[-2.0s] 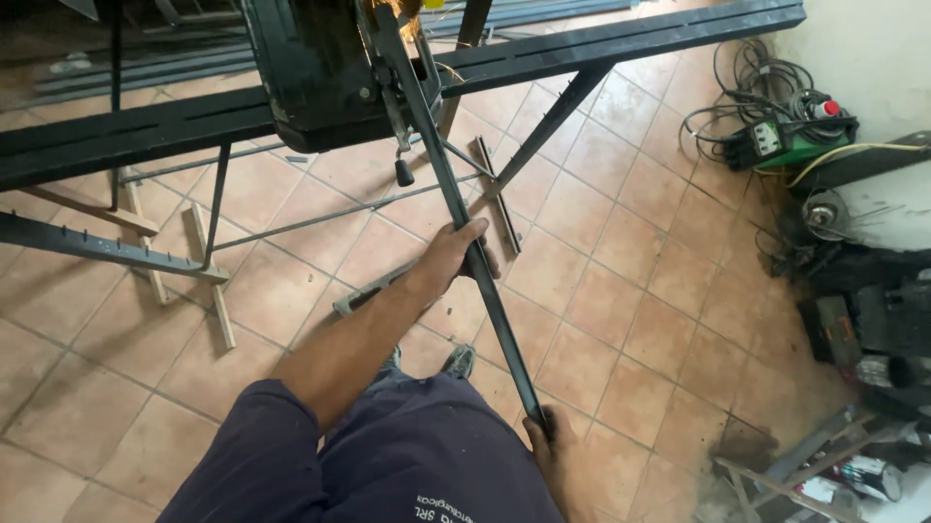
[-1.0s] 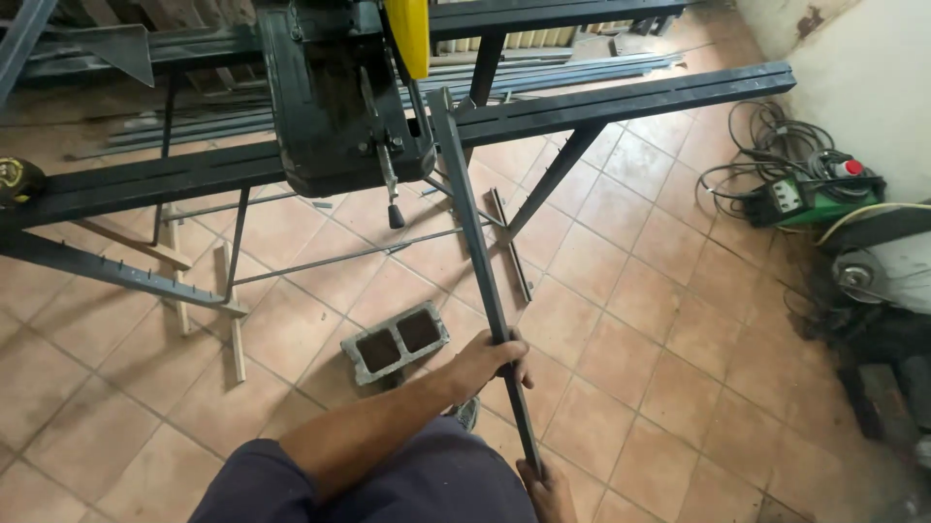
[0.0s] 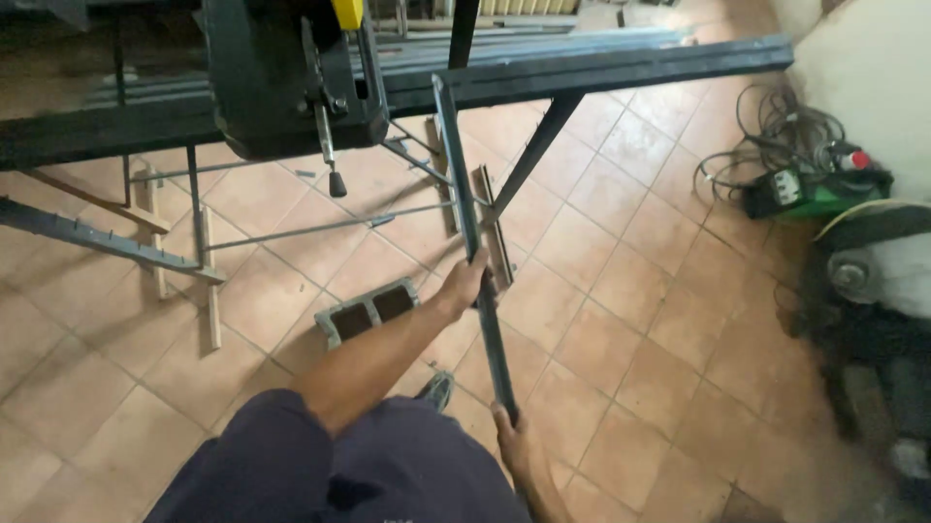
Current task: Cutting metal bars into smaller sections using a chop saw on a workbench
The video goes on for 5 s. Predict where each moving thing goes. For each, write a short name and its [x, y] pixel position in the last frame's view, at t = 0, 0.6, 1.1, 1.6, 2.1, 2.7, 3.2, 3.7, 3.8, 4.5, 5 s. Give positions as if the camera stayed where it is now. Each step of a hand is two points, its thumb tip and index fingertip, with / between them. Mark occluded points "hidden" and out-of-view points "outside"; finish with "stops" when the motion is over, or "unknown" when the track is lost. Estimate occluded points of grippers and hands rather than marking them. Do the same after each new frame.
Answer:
long dark metal bar: [482, 283] [490, 283] [399, 251] [369, 248] [391, 251] [388, 234] [387, 226] stops
left hand: [488, 252]/[496, 283] [492, 261]/[505, 287] [383, 220]/[405, 247] [366, 184]/[375, 210] [379, 194]/[388, 224] [365, 207]/[396, 227] [369, 200]/[397, 220] [369, 200]/[398, 223] [369, 197]/[399, 221] stops
right hand: [500, 406]/[500, 416] [506, 426]/[504, 444] [443, 420]/[447, 424] [383, 409]/[384, 416] [421, 408]/[414, 420] [419, 410]/[412, 414] [417, 401]/[412, 412] [417, 404]/[412, 410] [417, 402]/[413, 408] [427, 406]/[428, 420] [427, 400]/[424, 411]

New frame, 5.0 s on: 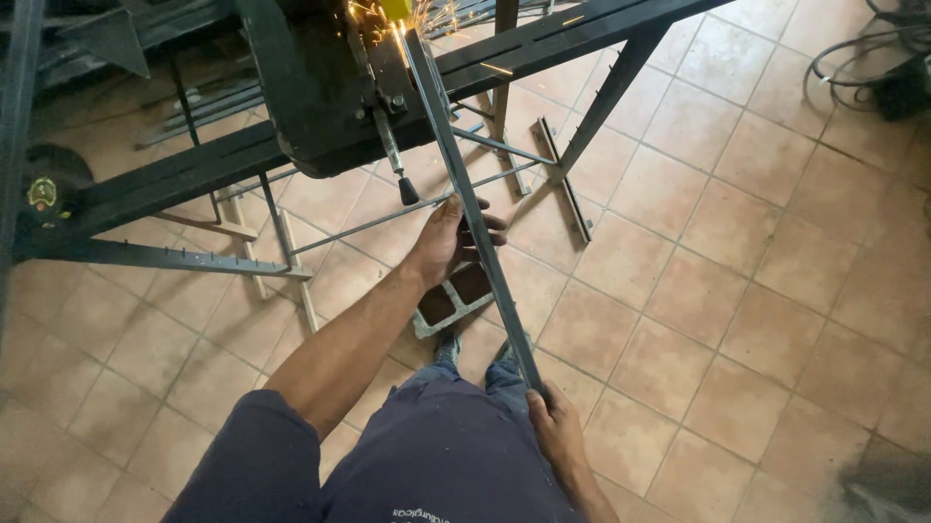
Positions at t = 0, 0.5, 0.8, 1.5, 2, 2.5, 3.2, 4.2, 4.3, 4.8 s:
long dark metal bar: [474, 219] [472, 216] [472, 213] [465, 246] [451, 233] [469, 261] [520, 347] [547, 278] [533, 291] [489, 269]
left hand: [454, 191]/[486, 209] [452, 185]/[483, 203] [451, 194]/[487, 209] [447, 226]/[479, 259] [429, 162]/[454, 199] [440, 178]/[468, 218] [503, 413]/[571, 444] [549, 372]/[597, 356] [490, 290]/[540, 284] [470, 217]/[491, 244]
right hand: [531, 392]/[529, 402] [527, 387]/[522, 388] [530, 391]/[532, 400] [525, 420]/[529, 428] [497, 411]/[496, 425] [516, 426]/[515, 442] [614, 480]/[624, 492] [592, 478]/[587, 490] [584, 481]/[580, 491] [551, 466]/[549, 468]

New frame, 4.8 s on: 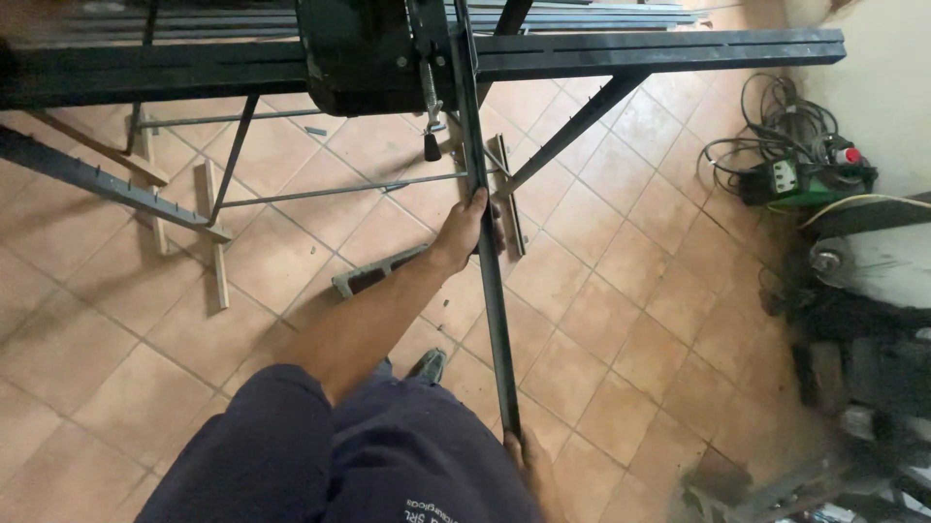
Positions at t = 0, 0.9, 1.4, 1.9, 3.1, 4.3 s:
long dark metal bar: [486, 240] [480, 219] [479, 219] [478, 217] stops
left hand: [484, 185]/[498, 214] [472, 158]/[489, 184] stops
right hand: [510, 431]/[505, 435] [506, 409]/[504, 417] [503, 408]/[499, 417] [498, 406]/[495, 411] [493, 402]/[491, 410] [490, 398]/[489, 406]

